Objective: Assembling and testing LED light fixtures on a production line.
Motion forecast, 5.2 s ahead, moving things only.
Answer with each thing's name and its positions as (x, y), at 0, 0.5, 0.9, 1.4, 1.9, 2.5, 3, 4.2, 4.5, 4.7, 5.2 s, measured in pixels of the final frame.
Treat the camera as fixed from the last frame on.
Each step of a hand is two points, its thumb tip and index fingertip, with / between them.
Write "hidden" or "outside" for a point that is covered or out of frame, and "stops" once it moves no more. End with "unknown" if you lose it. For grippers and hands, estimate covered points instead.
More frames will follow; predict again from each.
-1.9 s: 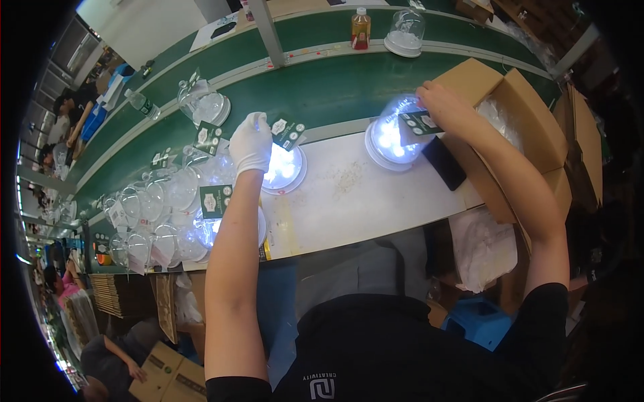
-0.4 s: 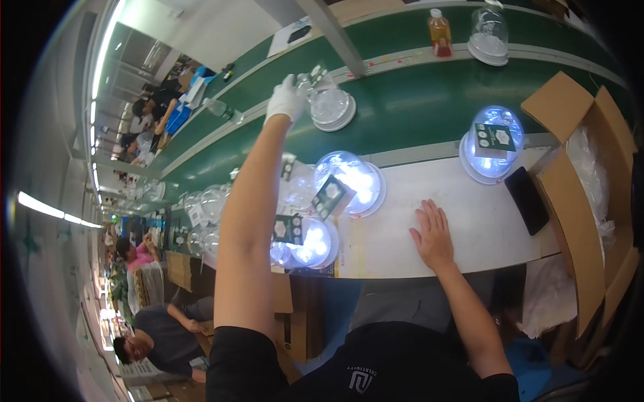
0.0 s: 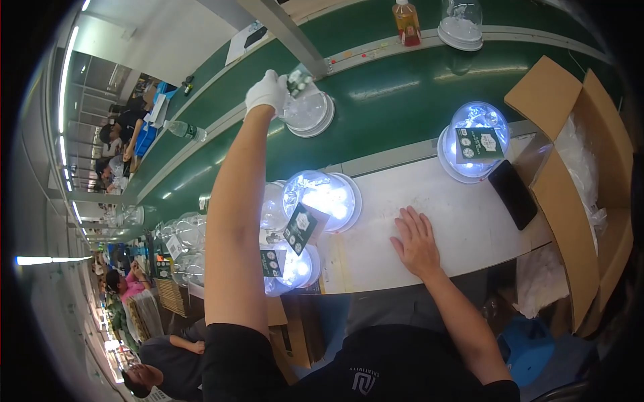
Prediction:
clear LED dome lamp with green tag: (305, 109) (345, 135) (411, 287) (400, 279) (405, 272) (394, 272) (387, 270) (378, 321) (376, 317) (372, 316) (382, 309)
left hand: (283, 76)/(275, 81) (276, 88)/(272, 88) (371, 273)/(369, 270) (371, 264)/(370, 242) (396, 311)/(387, 302) (421, 289)/(424, 264) (385, 327)/(395, 316) (389, 321)/(401, 310) (390, 311)/(396, 304) (366, 305)/(380, 298) (329, 355)/(344, 306)
right hand: (395, 238)/(399, 220) (417, 233)/(415, 216) (456, 270)/(429, 254) (446, 257)/(424, 252) (451, 257)/(428, 251) (446, 254)/(426, 255) (440, 260)/(419, 266) (409, 271)/(390, 278) (403, 274)/(386, 281) (401, 274)/(383, 284) (423, 264)/(403, 268)

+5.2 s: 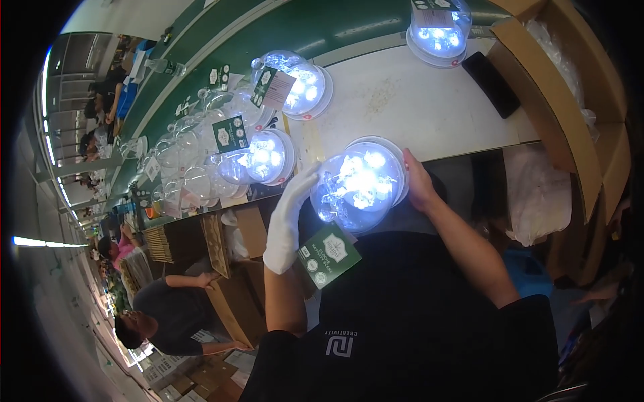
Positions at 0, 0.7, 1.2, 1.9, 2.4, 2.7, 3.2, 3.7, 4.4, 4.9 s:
clear LED dome lamp with green tag: (359, 185) (373, 151) (393, 146) (397, 153) (401, 161) (401, 160) (400, 149) (381, 69) (354, 50) (355, 49)
left hand: (294, 217)/(313, 169) (342, 192)/(322, 165) (385, 183)/(356, 146) (406, 204)/(373, 159) (400, 222)/(374, 177) (395, 213)/(360, 172) (390, 195)/(367, 169) (384, 196)/(370, 175) (372, 192)/(360, 174) (358, 179)/(341, 163)
right hand: (403, 149)/(382, 157) (427, 140)/(404, 141) (440, 146)/(424, 141) (409, 179)/(407, 149) (409, 198)/(405, 184) (397, 186)/(394, 163) (408, 140)/(406, 120) (374, 38)/(373, 25) (338, 14)/(348, 2) (369, 157)/(368, 154)

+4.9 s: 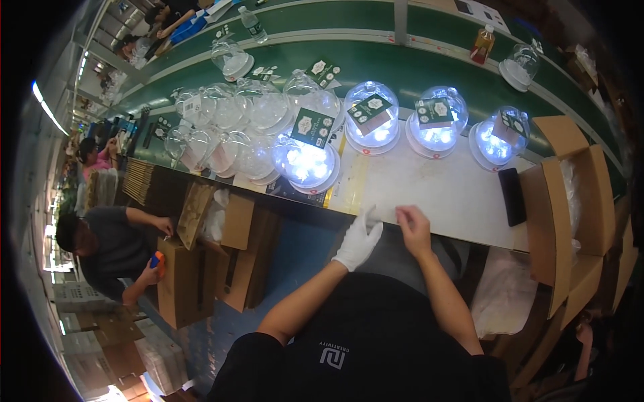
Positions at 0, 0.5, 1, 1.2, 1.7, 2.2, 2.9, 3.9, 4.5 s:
clear LED dome lamp with green tag: (231, 59) (231, 59) (231, 59) (231, 59) (231, 59) (231, 59) (231, 59) (319, 52) (454, 75)
left hand: (379, 225)/(370, 205) (375, 179)/(362, 151) (377, 175)/(362, 149) (380, 175)/(364, 150) (383, 175)/(366, 151) (384, 174)/(369, 149) (341, 83)/(350, 85) (310, 29)/(306, 20) outside
right hand: (399, 211)/(398, 208) (401, 211)/(398, 210) (401, 209)/(398, 210) (404, 209)/(401, 210) (408, 207)/(403, 208) (411, 204)/(407, 206) (370, 195)/(374, 197) (358, 199)/(369, 202) (406, 221)/(433, 180)

